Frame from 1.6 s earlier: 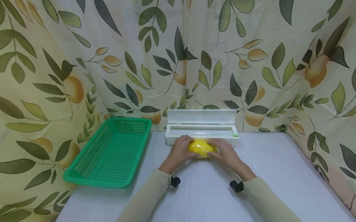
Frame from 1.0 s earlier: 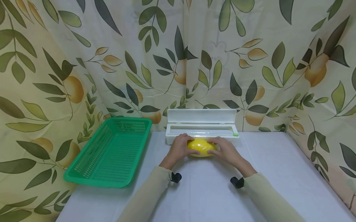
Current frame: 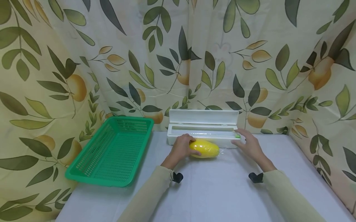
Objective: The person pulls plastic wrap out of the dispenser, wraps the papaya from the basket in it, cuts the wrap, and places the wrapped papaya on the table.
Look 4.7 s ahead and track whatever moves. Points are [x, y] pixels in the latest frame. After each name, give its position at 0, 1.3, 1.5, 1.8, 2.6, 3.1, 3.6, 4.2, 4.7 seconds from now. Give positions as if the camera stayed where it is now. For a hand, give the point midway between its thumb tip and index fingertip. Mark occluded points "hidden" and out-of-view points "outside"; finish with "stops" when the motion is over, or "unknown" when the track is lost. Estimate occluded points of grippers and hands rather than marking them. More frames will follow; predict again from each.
clear plastic wrap sheet: [205, 146] [210, 147] [214, 149] stops
small green cutter slider: [238, 136] [238, 136] [238, 136] [238, 136] [236, 136] [236, 136] [235, 137] [215, 136] [185, 134]
left hand: [205, 147] [207, 146] [212, 143] [228, 137] [246, 136] [245, 137] [242, 137] [223, 136] [194, 134]

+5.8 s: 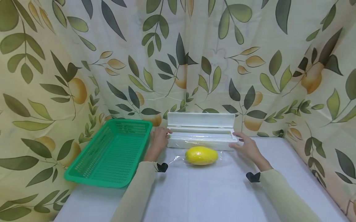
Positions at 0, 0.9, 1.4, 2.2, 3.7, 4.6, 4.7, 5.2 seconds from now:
yellow papaya: [201, 155] [201, 155] [201, 155] [201, 155] [205, 164] [206, 165] [206, 165] [205, 162]
clear plastic wrap sheet: [201, 150] [202, 149] [202, 150] [203, 150] [209, 156] [209, 163] stops
left hand: [177, 135] [179, 138] [179, 137] [179, 138] [180, 145] [184, 168] [184, 166] [184, 164]
right hand: [237, 139] [236, 144] [236, 142] [236, 143] [244, 153] [240, 167] stops

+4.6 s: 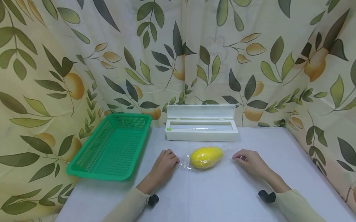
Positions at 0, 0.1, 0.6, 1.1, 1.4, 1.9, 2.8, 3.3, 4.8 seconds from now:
left hand: [184, 161] [184, 159] [184, 157] [191, 148] [205, 149] [206, 151] [207, 154] [205, 164] [209, 166]
right hand: [241, 159] [239, 159] [239, 158] [233, 145] [218, 143] [216, 148] [216, 158] [219, 167] [218, 166]

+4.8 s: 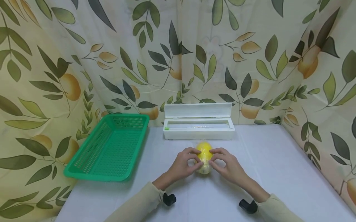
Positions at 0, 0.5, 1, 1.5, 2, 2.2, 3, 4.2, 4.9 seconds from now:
left hand: [207, 164] [208, 161] [211, 162] [209, 160] [208, 160] [208, 160] [212, 150] [206, 157] [205, 166]
right hand: [216, 164] [215, 161] [213, 161] [213, 161] [213, 159] [213, 159] [224, 147] [215, 159] [216, 170]

